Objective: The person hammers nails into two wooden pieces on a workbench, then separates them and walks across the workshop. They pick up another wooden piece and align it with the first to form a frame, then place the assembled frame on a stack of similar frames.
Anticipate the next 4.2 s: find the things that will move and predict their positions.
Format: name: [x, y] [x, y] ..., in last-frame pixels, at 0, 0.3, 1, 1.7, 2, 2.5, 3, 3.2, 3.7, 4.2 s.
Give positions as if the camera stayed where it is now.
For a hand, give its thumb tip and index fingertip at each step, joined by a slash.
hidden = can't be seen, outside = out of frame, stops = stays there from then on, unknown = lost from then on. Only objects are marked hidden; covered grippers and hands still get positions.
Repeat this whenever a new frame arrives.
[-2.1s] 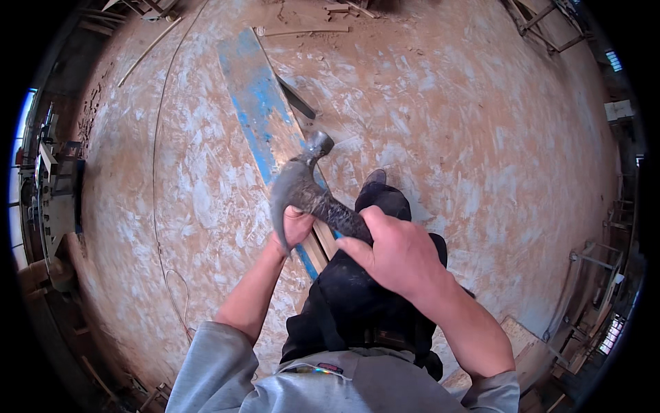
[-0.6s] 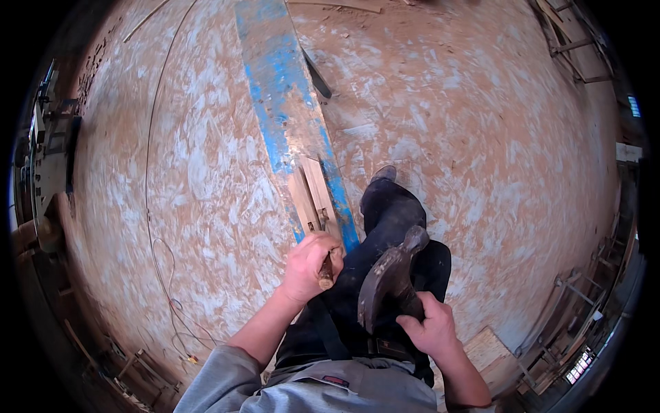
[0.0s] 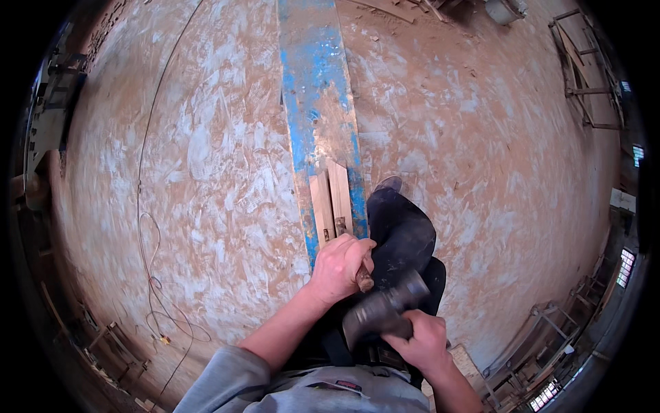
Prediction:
claw hammer with dark handle: [388, 314] [390, 307] [403, 323] [408, 309] [421, 318] [411, 301] [416, 297] [420, 298] [421, 292] [362, 242]
wooden-handled chisel: [358, 267] [359, 268] [361, 275] [368, 262] [369, 255] [363, 260] [316, 213] [312, 206] [321, 214] hidden
left hand: [367, 258]/[371, 243] [366, 255]/[371, 246] [367, 262]/[374, 254] [374, 253]/[376, 241] [377, 252]/[376, 235] [374, 254]/[373, 239] [338, 216]/[338, 207] [331, 202]/[331, 199] [344, 206]/[340, 209] [348, 228]/[353, 218]
right hand: [381, 336]/[401, 319] [385, 331]/[406, 316] [390, 343]/[412, 324] [389, 332]/[413, 309] [390, 328]/[413, 306] [392, 327]/[415, 305] [401, 324]/[419, 311] [406, 325]/[422, 314] [410, 318]/[425, 304] [369, 283]/[395, 274]

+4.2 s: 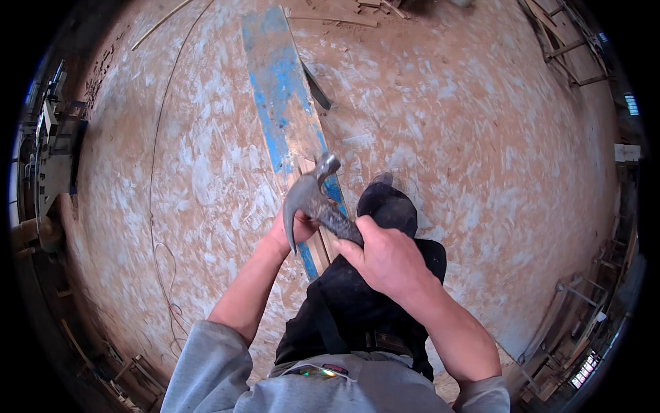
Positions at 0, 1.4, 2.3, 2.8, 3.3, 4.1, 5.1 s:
claw hammer with dark handle: [327, 213] [404, 254] [369, 228] [302, 212] [311, 241] [380, 242] [362, 294]
wooden-handled chisel: hidden [282, 200] [293, 205] hidden hidden [277, 216] [296, 248]
left hand: [328, 213]/[330, 202] [296, 189]/[298, 194] [311, 201]/[310, 201] [317, 208]/[314, 202] [313, 207]/[315, 205] [296, 213]/[296, 205] [313, 236]/[313, 237]
right hand: [339, 250]/[366, 241] [403, 281]/[410, 275] [370, 257]/[385, 240] [321, 249]/[345, 229] [330, 270]/[352, 244] [381, 268]/[396, 259] [367, 321]/[381, 296]

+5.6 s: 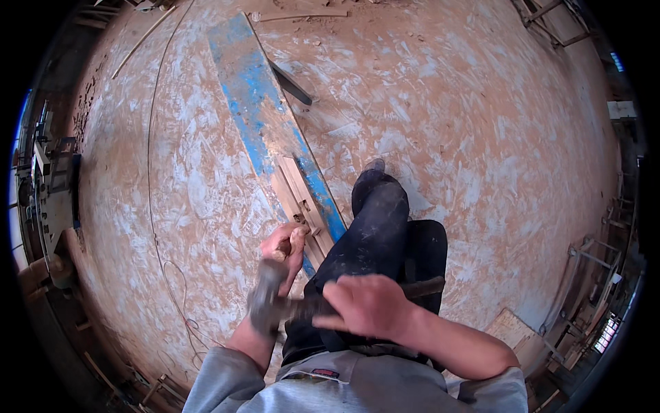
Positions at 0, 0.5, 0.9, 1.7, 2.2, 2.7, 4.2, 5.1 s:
claw hammer with dark handle: [303, 309] [310, 288] [310, 308] [399, 258] [386, 260] [308, 262] [381, 258] [303, 286]
wooden-handled chisel: [288, 245] [295, 236] [291, 246] [264, 219] [272, 213] hidden [278, 243] [287, 234]
left hand: [295, 228]/[300, 230] [296, 231]/[301, 230] [305, 234]/[305, 231] [281, 212]/[270, 204] [288, 218]/[280, 209] [289, 223]/[292, 216] [291, 229]/[295, 229] [295, 227]/[301, 225]
right hand: [318, 313]/[341, 293] [321, 310]/[344, 295] [325, 309]/[347, 293] [397, 280]/[410, 268] [386, 280]/[400, 268] [327, 287]/[339, 257] [384, 283]/[394, 268] [316, 303]/[336, 286]

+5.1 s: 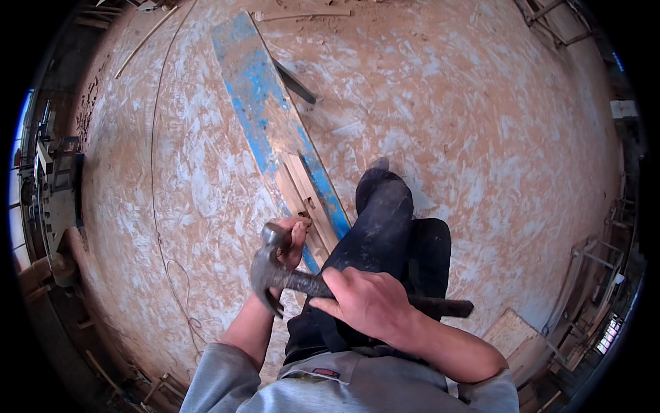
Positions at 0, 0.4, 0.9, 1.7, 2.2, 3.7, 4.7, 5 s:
claw hammer with dark handle: [307, 284] [320, 287] [389, 267] [362, 271] [303, 268] [319, 276] [378, 270] [404, 259]
wooden-handled chisel: [291, 232] [276, 227] [256, 219] [277, 226] [291, 225] [279, 231] [253, 218] [280, 223]
left hand: [299, 225]/[305, 223] [312, 236]/[310, 232] [271, 206]/[273, 204] [292, 218]/[290, 216] [295, 222]/[296, 220] [296, 224]/[296, 218] [267, 212]/[271, 209] [297, 222]/[290, 217]
right hand: [320, 301]/[340, 284] [331, 305]/[351, 288] [387, 289]/[402, 271] [363, 292]/[380, 273] [319, 293]/[333, 270] [334, 299]/[351, 279] [382, 290]/[393, 273] [405, 282]/[414, 267]

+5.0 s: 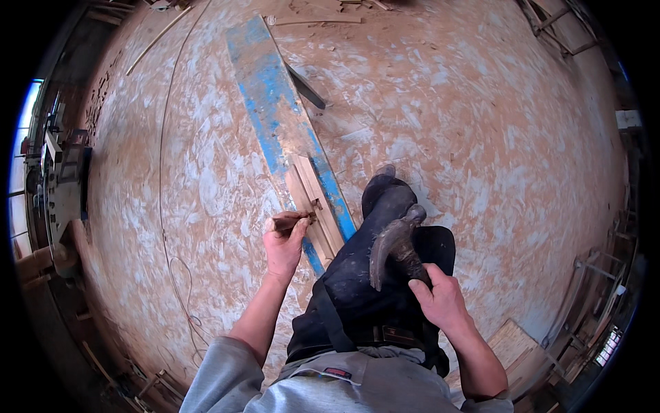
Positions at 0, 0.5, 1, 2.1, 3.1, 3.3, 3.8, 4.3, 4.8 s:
claw hammer with dark handle: [408, 261] [345, 283] [318, 279] [350, 282] [391, 267] [395, 267] [407, 265] [405, 262] [403, 262]
wooden-handled chisel: [289, 222] [296, 238] [305, 226] [280, 237] [291, 225] [269, 213] [267, 210] [281, 217] [291, 224]
left hand: [306, 222]/[299, 217] [311, 228]/[308, 228] [312, 229]/[311, 227] [295, 224]/[294, 221] [303, 231]/[304, 230] [290, 226]/[286, 220] [292, 207]/[288, 206] [297, 208]/[299, 210] [306, 213]/[302, 218]
right hand: [409, 283]/[418, 270] [352, 303]/[368, 286] [330, 299]/[348, 282] [356, 300]/[377, 285] [394, 289]/[406, 276] [398, 287]/[409, 274] [408, 284]/[419, 274] stops

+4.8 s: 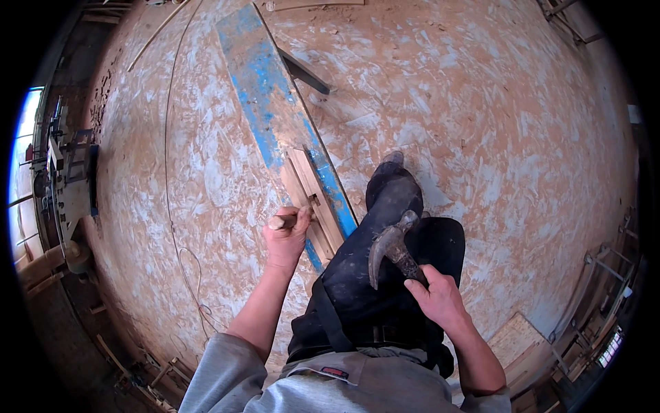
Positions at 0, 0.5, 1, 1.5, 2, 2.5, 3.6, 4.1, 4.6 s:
claw hammer with dark handle: [404, 261] [403, 264] [405, 265] [407, 266] [407, 265] [404, 264] [409, 264] [416, 268] [408, 266]
wooden-handled chisel: [288, 221] [280, 243] [295, 232] [303, 230] [279, 223] [318, 212] [281, 224] [312, 195] [320, 214]
left hand: [302, 209]/[299, 214] [289, 226]/[296, 224] [306, 213]/[306, 215] [312, 212]/[310, 214] [290, 206]/[295, 210] [330, 202]/[320, 209] [296, 207]/[299, 212] [324, 190]/[316, 194] [327, 204]/[320, 208]

